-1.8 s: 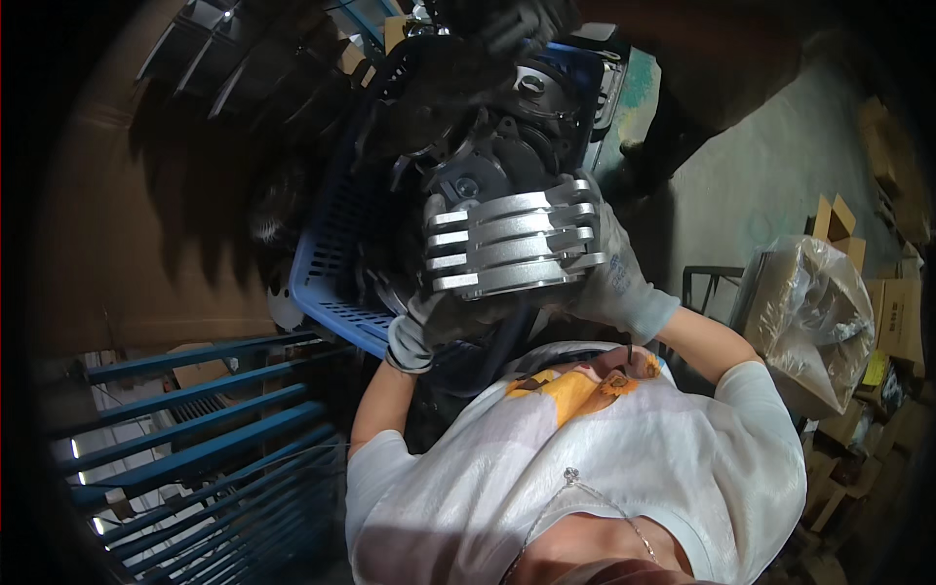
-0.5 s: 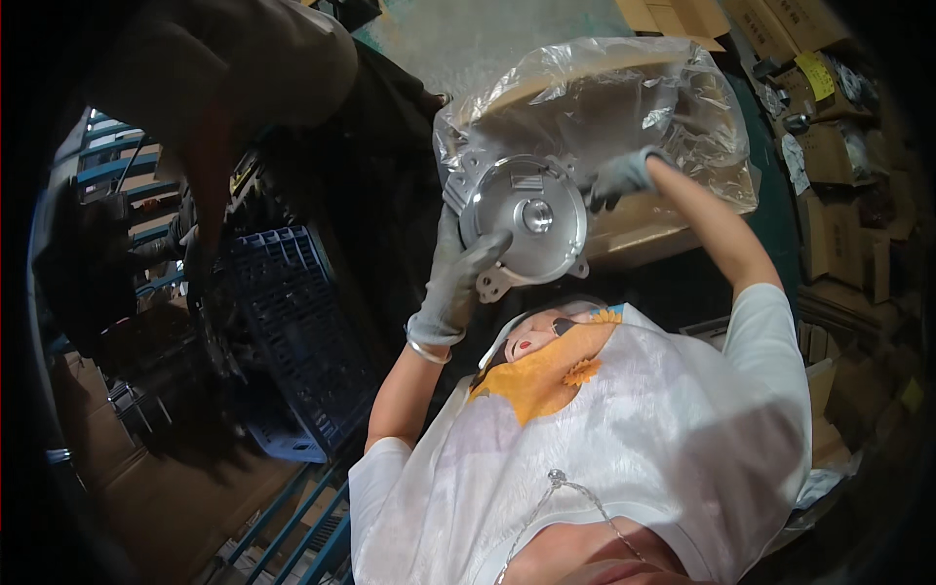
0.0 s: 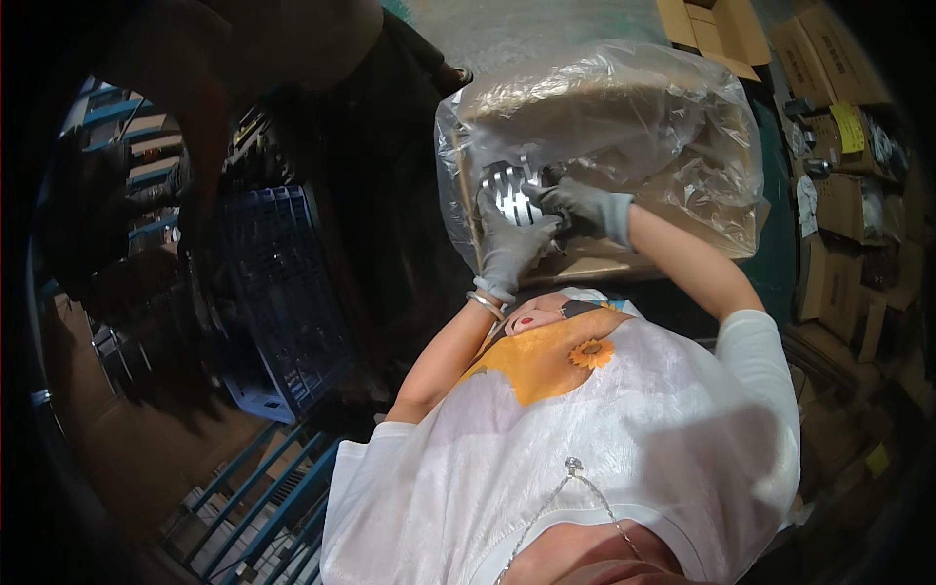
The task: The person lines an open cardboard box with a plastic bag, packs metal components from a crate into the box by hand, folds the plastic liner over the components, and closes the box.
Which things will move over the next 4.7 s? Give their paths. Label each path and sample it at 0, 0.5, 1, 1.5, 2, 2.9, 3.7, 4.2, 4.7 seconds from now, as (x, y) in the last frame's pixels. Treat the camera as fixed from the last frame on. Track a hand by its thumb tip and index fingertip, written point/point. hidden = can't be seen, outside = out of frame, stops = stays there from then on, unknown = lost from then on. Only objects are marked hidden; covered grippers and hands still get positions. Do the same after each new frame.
stack of round silver metal covers: (512, 195) (530, 223) (538, 219) (531, 235) stops
stack of round silver metal covers: hidden hidden hidden hidden (190, 309) (203, 315) (202, 318) (232, 332) (242, 346)
left hand: (561, 220)/(500, 190) (512, 251)/(497, 223) (522, 240)/(507, 213) (352, 297)/(324, 268) (209, 279)/(196, 278) (208, 311)/(198, 301) (202, 322)/(200, 306) (221, 347)/(231, 320) (264, 358)/(258, 336)
right hand: (535, 196)/(538, 201) (520, 231)/(517, 227) (537, 207)/(530, 181) (581, 193)/(574, 158) (217, 295)/(196, 278) (237, 263)/(209, 247) (189, 293)/(200, 286) (226, 332)/(220, 299) (272, 355)/(230, 323)

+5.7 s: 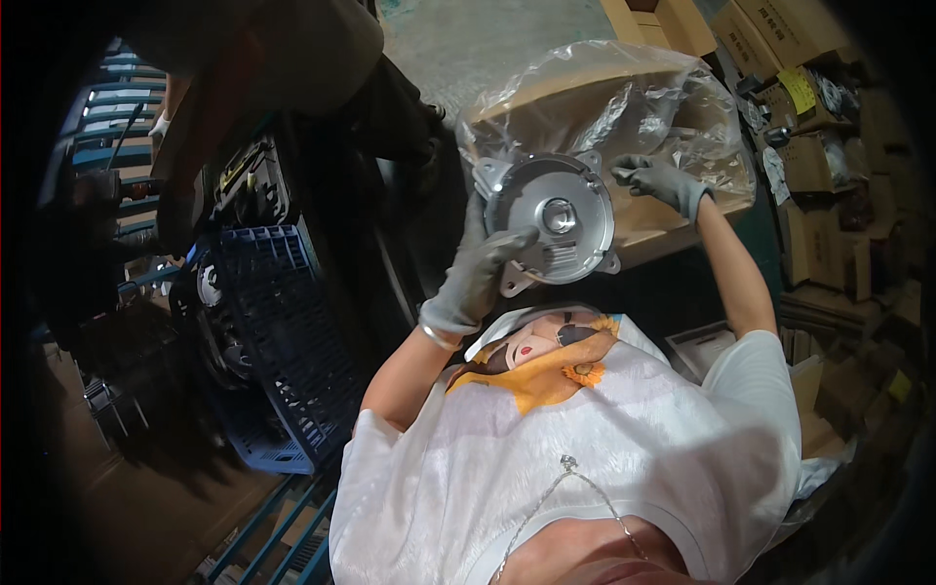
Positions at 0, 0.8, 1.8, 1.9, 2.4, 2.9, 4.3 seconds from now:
stack of round silver metal covers: (550, 218) (574, 193) hidden hidden hidden hidden hidden
stack of round silver metal covers: hidden hidden (255, 359) (257, 366) (257, 342) (257, 366) (291, 484)
left hand: (527, 240)/(485, 181) (602, 228)/(569, 209) (230, 369)/(228, 375) (236, 368)/(228, 368) (255, 363)/(251, 350) (260, 390)/(241, 384) (301, 497)/(296, 491)
right hand: (615, 172)/(608, 169) (565, 205)/(559, 203) (290, 294)/(266, 260) (257, 321)/(235, 288) (247, 326)/(214, 298) (229, 333)/(214, 330) (285, 485)/(249, 467)

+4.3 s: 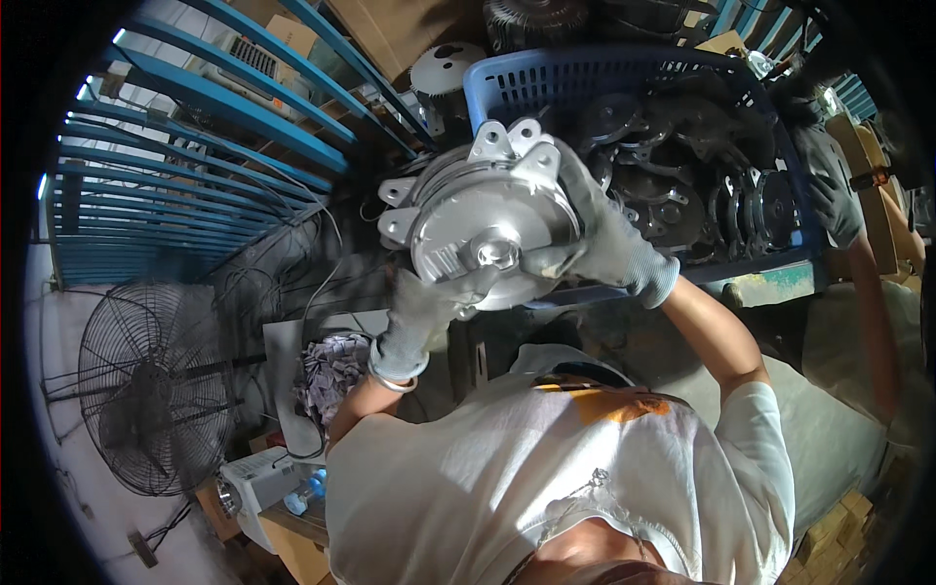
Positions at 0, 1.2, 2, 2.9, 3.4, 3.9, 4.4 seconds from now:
stack of round silver metal covers: (487, 222) (689, 478) (684, 555) (658, 536) (642, 538) (673, 529) hidden
stack of round silver metal covers: hidden hidden hidden hidden hidden (782, 341) (693, 182)
left hand: (482, 272)/(477, 238) (664, 503)/(699, 468) (686, 559)/(705, 530) (692, 547)/(699, 538) (678, 551)/(687, 537) (776, 392)/(802, 376) (711, 149)/(747, 149)
right hand: (528, 268)/(549, 150) (669, 523)/(698, 486) (633, 553)/(635, 549) (661, 537)/(666, 526) (649, 525)/(663, 515) (692, 528)/(712, 532) (770, 279)/(813, 253)

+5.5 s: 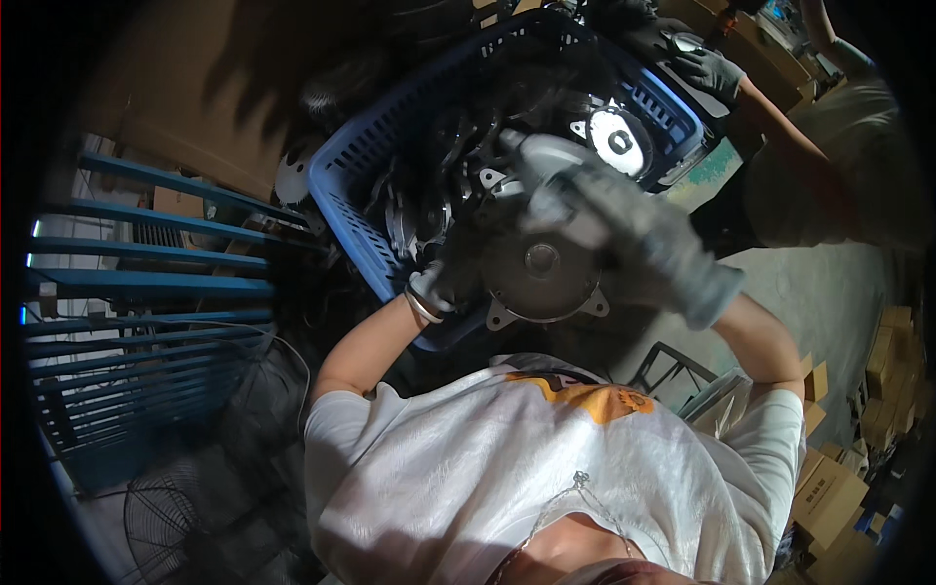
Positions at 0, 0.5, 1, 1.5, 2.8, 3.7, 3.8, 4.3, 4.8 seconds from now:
stack of round silver metal covers: (543, 260) (557, 253) (573, 251) (560, 232) (755, 512) (732, 498) (736, 499) (742, 503) (752, 510)
left hand: (516, 239)/(523, 205) (486, 252)/(507, 221) (497, 232)/(536, 218) (501, 260)/(514, 216) (742, 501)/(737, 496) (750, 471)/(746, 463) (748, 473)/(743, 466) (763, 492)/(772, 474) (610, 170)/(596, 137)
right hand: (602, 253)/(573, 170) (604, 240)/(594, 202) (565, 315)/(652, 225) (562, 288)/(655, 219) (753, 497)/(752, 489) (718, 503)/(743, 502) (717, 504)/(739, 502) (718, 506)/(731, 499) (749, 411)/(765, 392)

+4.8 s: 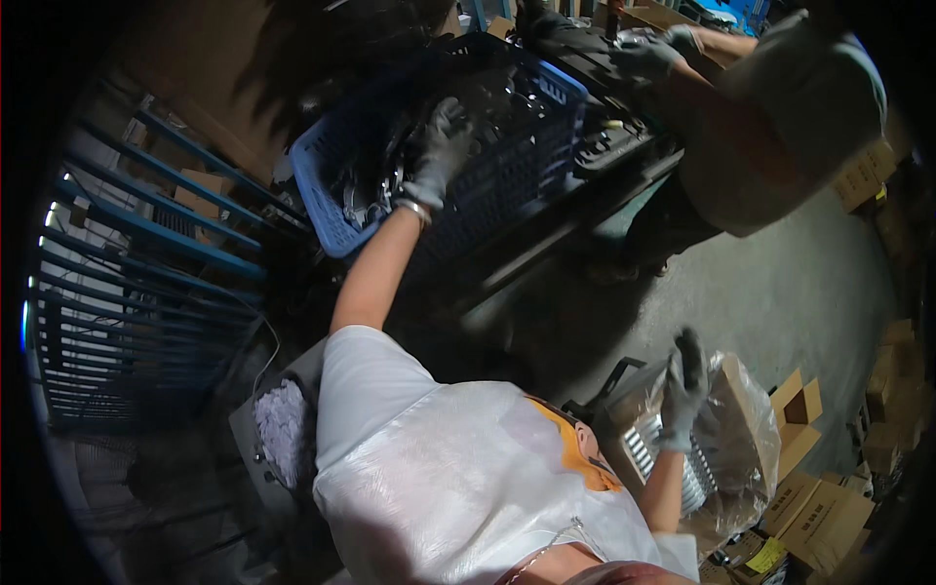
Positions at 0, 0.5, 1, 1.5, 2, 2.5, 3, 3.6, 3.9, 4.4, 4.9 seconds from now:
stack of round silver metal covers: hidden (486, 114) (492, 169) (356, 195) (327, 278) (325, 262) (280, 249) (293, 232) (301, 240) (307, 241) (510, 302)
left hand: (472, 122)/(463, 103) (477, 94)/(479, 67) (470, 145)/(470, 126) (297, 195)/(304, 178) (289, 299)/(289, 283) (272, 277)/(287, 263) (231, 264)/(262, 237) (263, 257)/(255, 239) (301, 275)/(290, 247) (292, 275)/(262, 260) (459, 293)/(485, 265)
right hand: (673, 353)/(690, 330) (512, 103)/(529, 69) (485, 105)/(502, 100) (422, 132)/(423, 125) (393, 143)/(369, 135) (373, 123)/(354, 120) (289, 255)/(261, 234) (298, 223)/(278, 184) (319, 248)/(289, 182) (321, 251)/(291, 200) (514, 351)/(560, 297)

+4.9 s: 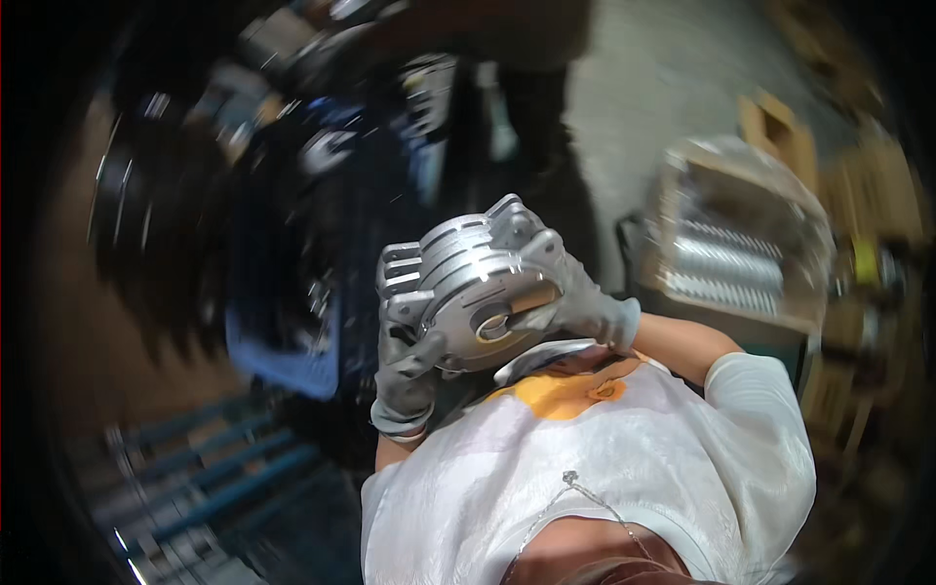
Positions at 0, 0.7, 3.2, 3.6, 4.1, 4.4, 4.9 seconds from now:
stack of round silver metal covers: (475, 288) (803, 276) (782, 297) stops
clear plastic liner bag: (743, 241) (743, 241) (743, 241) (745, 251) (771, 248) (715, 260) (732, 263)
left hand: (420, 327)/(422, 284) (775, 275)/(780, 278) (810, 255)/(805, 247) (803, 221)/(789, 196) (825, 232)/(824, 230) (834, 259)/(846, 248) (790, 274)/(788, 259)
right hand: (509, 324)/(498, 250) (806, 298)/(842, 267) (796, 316)/(789, 312) (792, 214)/(778, 218) (801, 205)/(795, 190) (785, 251)/(783, 241) (768, 351)/(767, 340)

